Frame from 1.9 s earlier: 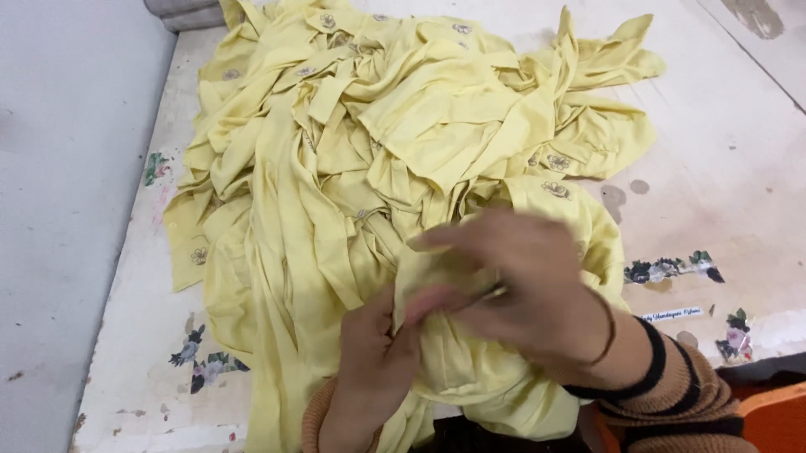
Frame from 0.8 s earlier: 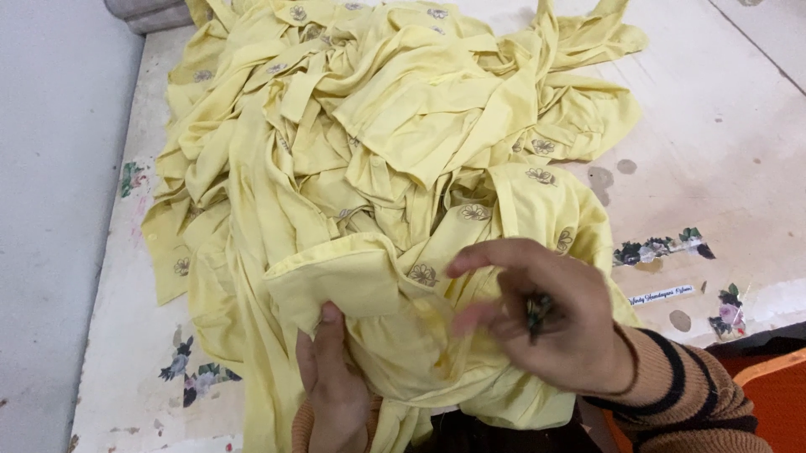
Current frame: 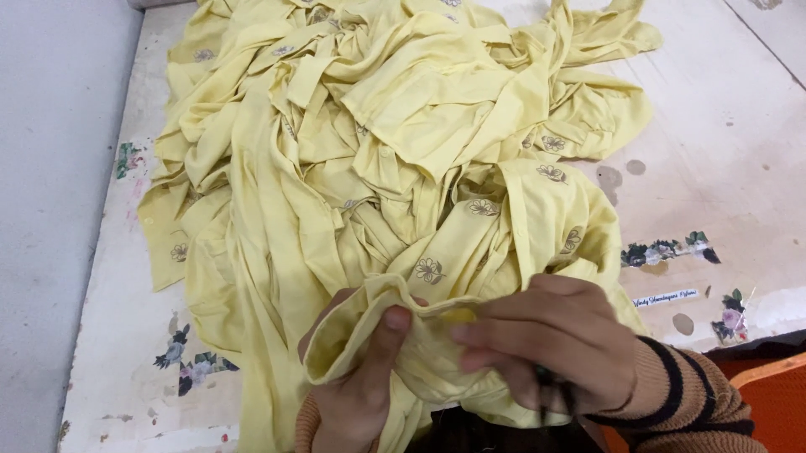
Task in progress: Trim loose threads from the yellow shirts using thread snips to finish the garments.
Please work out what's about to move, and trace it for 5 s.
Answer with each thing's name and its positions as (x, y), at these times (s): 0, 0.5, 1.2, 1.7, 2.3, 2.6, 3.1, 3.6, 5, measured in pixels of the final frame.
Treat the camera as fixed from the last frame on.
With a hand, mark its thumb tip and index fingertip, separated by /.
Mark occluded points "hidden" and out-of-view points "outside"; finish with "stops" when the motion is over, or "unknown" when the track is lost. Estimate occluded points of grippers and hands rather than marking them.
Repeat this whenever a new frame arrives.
thread snips with teal handle: (552, 388) (536, 286) (469, 301) (500, 291) (546, 304) (564, 299) (636, 283) hidden (597, 199)
yellow shirt with embroidered flowers: (491, 283) (472, 281) (473, 260) (495, 236) (475, 273) (473, 277) (481, 274) (478, 301) (524, 293)
left hand: (401, 309)/(407, 305) (371, 289)/(372, 303) (390, 299)/(382, 313) (435, 315)/(417, 318) (334, 380)/(319, 408) (385, 361)/(383, 365) (418, 322)/(411, 319) (404, 225)/(418, 177) (398, 298)/(449, 297)
right hand: (474, 345)/(465, 329) (511, 296)/(491, 293) (475, 297)/(442, 299) (438, 287)/(427, 269) (497, 286)/(504, 281) (500, 285)/(506, 271) (547, 293)/(540, 298) (457, 272)/(433, 234) (547, 228)/(534, 230)

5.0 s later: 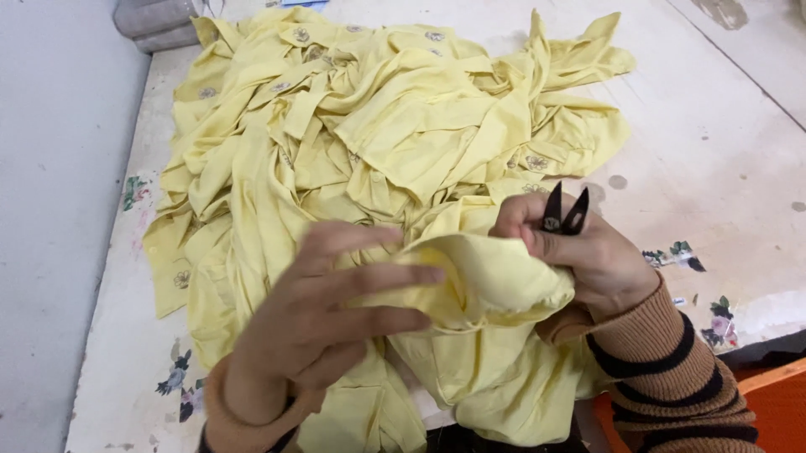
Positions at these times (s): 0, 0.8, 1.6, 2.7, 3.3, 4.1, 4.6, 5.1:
thread snips with teal handle: (563, 220) (514, 361) (446, 337) (442, 340) (515, 360) (481, 342) (474, 366) (515, 359)
yellow shirt with embroidered flowers: (504, 308) (484, 275) (466, 280) (457, 283) (466, 275) (461, 300) (463, 306) (447, 303)
left hand: (384, 315)/(431, 313) (377, 365)/(411, 344) (364, 356)/(395, 359) (403, 360)/(413, 348) (437, 418)/(408, 364) (406, 379)/(410, 397) (398, 382)/(405, 400) (418, 380)/(406, 404)
right hand: (520, 248)/(511, 250) (428, 366)/(434, 327) (448, 320)/(436, 329) (451, 341)/(438, 321) (432, 370)/(430, 354) (497, 336)/(470, 337) (486, 369)/(486, 347) (450, 356)/(438, 349)

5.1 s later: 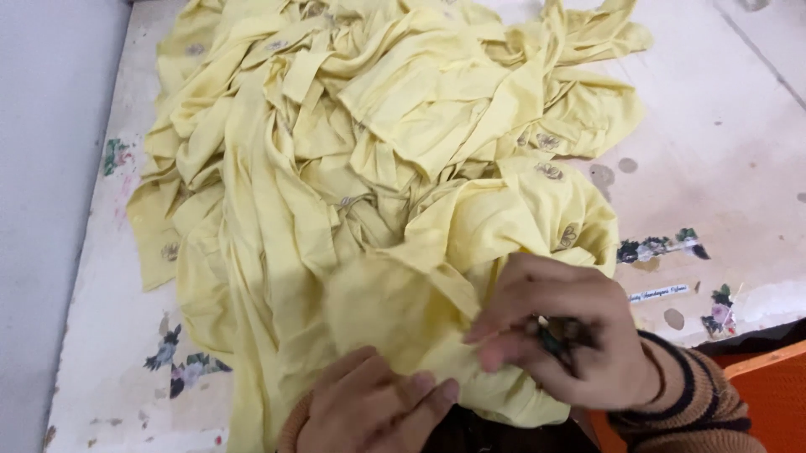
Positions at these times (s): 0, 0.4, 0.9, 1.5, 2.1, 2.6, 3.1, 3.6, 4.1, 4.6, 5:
thread snips with teal handle: (557, 340) (616, 315) (532, 313) (514, 273) (521, 265) (526, 352) (492, 291) (575, 275) (551, 334) (506, 310) (548, 306)
yellow shirt with embroidered flowers: (479, 277) (497, 274) (496, 249) (480, 250) (476, 251) (496, 261) (479, 258) (501, 278) (501, 267) (495, 261) (496, 254)
left hand: (443, 357)/(431, 382) (438, 337)/(454, 335) (441, 323)/(435, 300) (409, 336)/(421, 329) (436, 334)/(434, 312) (423, 299)/(428, 295) (426, 318)/(429, 310) (449, 326)/(443, 315) (428, 346)/(449, 345) (429, 348)/(452, 345) (409, 300)/(427, 300)
right hand: (479, 333)/(472, 326) (539, 296)/(525, 295) (458, 314)/(455, 292) (531, 291)/(493, 271) (510, 284)/(488, 251) (464, 345)/(461, 325) (500, 278)/(487, 282) (562, 294)/(541, 267) (532, 339)/(500, 320) (497, 306)/(492, 296) (504, 282)/(504, 257)

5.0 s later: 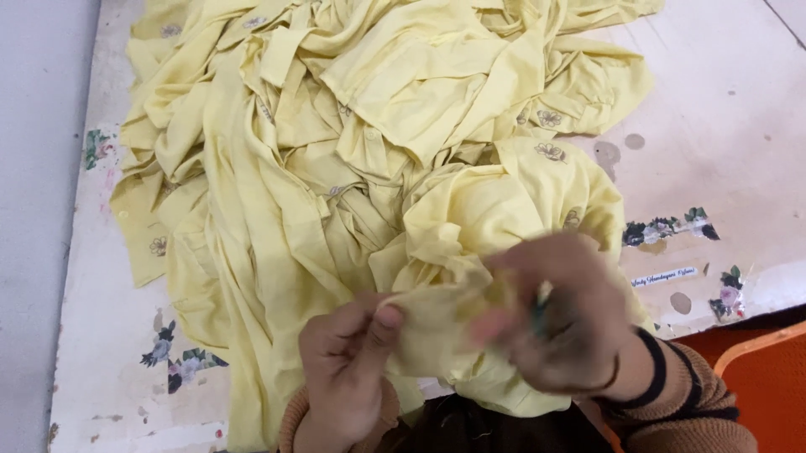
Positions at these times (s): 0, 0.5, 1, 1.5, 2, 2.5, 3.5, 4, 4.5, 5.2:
thread snips with teal handle: (542, 317) (663, 315) (525, 215) (520, 287) (542, 325) (521, 304) (538, 321) (532, 302) (546, 344) (556, 340)
yellow shirt with embroidered flowers: (485, 258) (494, 280) (492, 295) (488, 264) (486, 267) (484, 269) (505, 250) (495, 252) (506, 248) (502, 252)
left hand: (393, 311)/(414, 307) (386, 335)/(425, 348) (427, 321)/(418, 351) (389, 311)/(390, 279) (402, 323)/(396, 281) (387, 316)/(391, 279) (390, 334)/(393, 269) (431, 353)/(440, 340) (442, 339)/(450, 325) (455, 351)/(466, 341)
right hand: (493, 291)/(493, 263) (548, 295)/(533, 288) (457, 239)/(473, 237) (509, 303)/(504, 272) (472, 346)/(471, 326) (506, 316)/(511, 295) (465, 336)/(465, 298) (469, 350)/(461, 333) (469, 334)/(468, 318) (488, 353)/(497, 349)

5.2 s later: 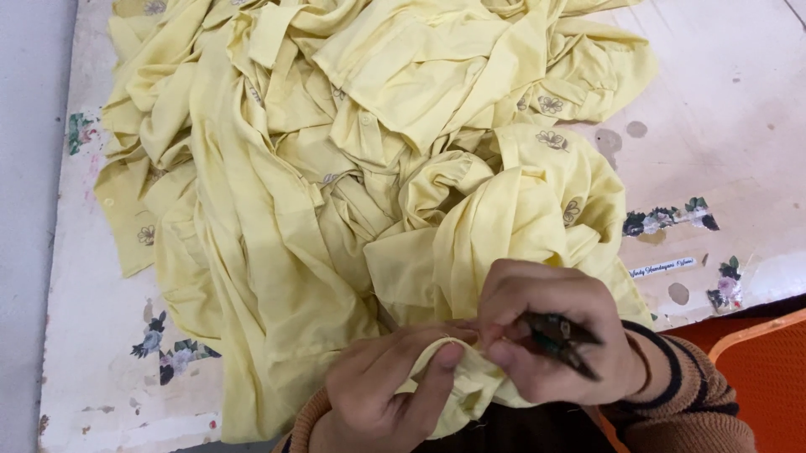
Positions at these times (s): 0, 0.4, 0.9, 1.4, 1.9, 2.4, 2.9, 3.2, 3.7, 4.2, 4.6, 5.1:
thread snips with teal handle: (559, 337) (576, 373) (509, 316) (564, 386) (508, 334) (557, 340) (514, 325) (492, 338) (526, 348) (607, 295) (536, 349) (456, 409)
yellow shirt with embroidered flowers: (504, 245) (492, 258) (489, 258) (498, 259) (494, 258) (499, 257) (495, 255) (496, 256) (495, 265) (490, 268) (476, 267) (487, 262)
left hand: (454, 349)/(465, 338) (460, 373)/(460, 364) (438, 355)/(451, 351) (450, 350)/(458, 353) (428, 346)/(446, 343) (453, 366)/(463, 357) (421, 359)/(426, 380) (430, 360)/(432, 378) (434, 368)/(430, 388) (438, 340)/(456, 329) (339, 257)/(317, 319) (352, 277)/(367, 267)
right hand: (488, 350)/(497, 347) (523, 406)/(501, 365) (507, 343)/(480, 316) (485, 385)/(493, 355) (519, 323)/(495, 317) (480, 369)/(487, 372) (495, 336)/(503, 304) (504, 328)/(498, 322) (498, 377)/(490, 343) (541, 290)/(513, 284) (467, 422)/(435, 421) (468, 409)/(438, 407)

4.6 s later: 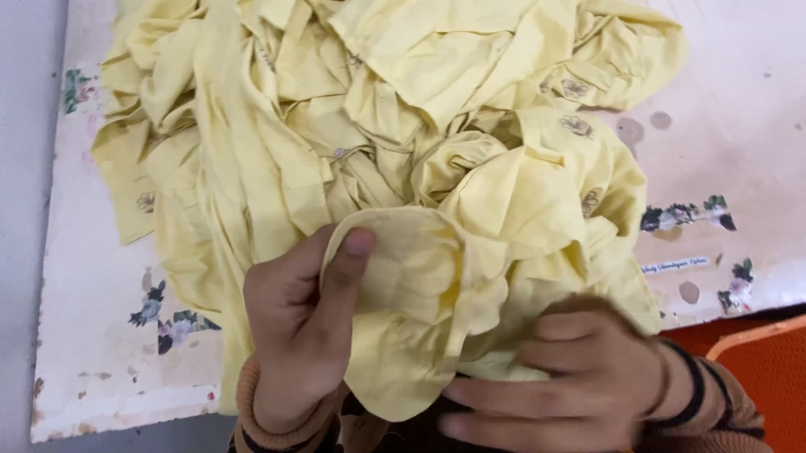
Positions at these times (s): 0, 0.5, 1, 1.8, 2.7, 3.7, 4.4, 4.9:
thread snips with teal handle: (568, 348) (476, 405) (488, 372) (547, 319) (763, 310) (544, 373) (520, 363) (578, 379)
yellow shirt with embroidered flowers: (510, 258) (517, 252) (530, 250) (552, 236) (524, 259) (534, 255) (539, 257) (544, 258)
left hand: (362, 238)/(334, 303) (371, 260)/(386, 250) (384, 255)/(397, 235) (417, 273)/(422, 250) (415, 300)/(414, 296) (454, 342)/(443, 326) (435, 317)/(443, 314) (434, 358)/(442, 345)
right hand: (490, 420)/(455, 416) (490, 406)/(456, 402) (462, 362)/(457, 351) (482, 295)/(476, 279) (690, 263)/(704, 265) (488, 338)/(471, 322) (501, 311)/(468, 315) (487, 329)/(490, 312)

